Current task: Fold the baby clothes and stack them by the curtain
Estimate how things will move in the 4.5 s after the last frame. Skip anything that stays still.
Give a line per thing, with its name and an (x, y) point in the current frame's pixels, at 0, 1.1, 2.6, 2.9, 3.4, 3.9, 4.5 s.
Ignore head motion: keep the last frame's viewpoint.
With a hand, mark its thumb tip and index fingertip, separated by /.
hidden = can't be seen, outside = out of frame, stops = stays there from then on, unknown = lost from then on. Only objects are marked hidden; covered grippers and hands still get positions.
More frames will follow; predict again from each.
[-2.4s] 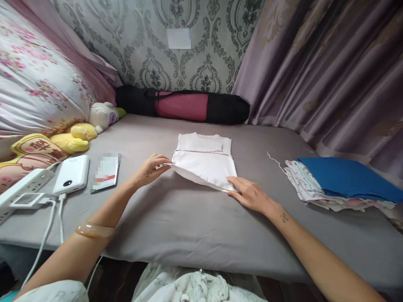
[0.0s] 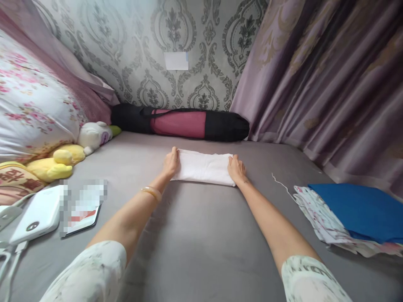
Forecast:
left hand: (178, 152)/(178, 152) (173, 180)/(167, 182) (172, 168)/(169, 171) (181, 162)/(180, 160) (199, 165)/(197, 158) (192, 162)/(189, 157) (187, 161)/(183, 156)
right hand: (230, 158)/(232, 159) (232, 182)/(235, 187) (232, 171)/(233, 173) (222, 163)/(221, 162) (201, 167)/(200, 160) (214, 166)/(217, 159) (220, 166)/(224, 159)

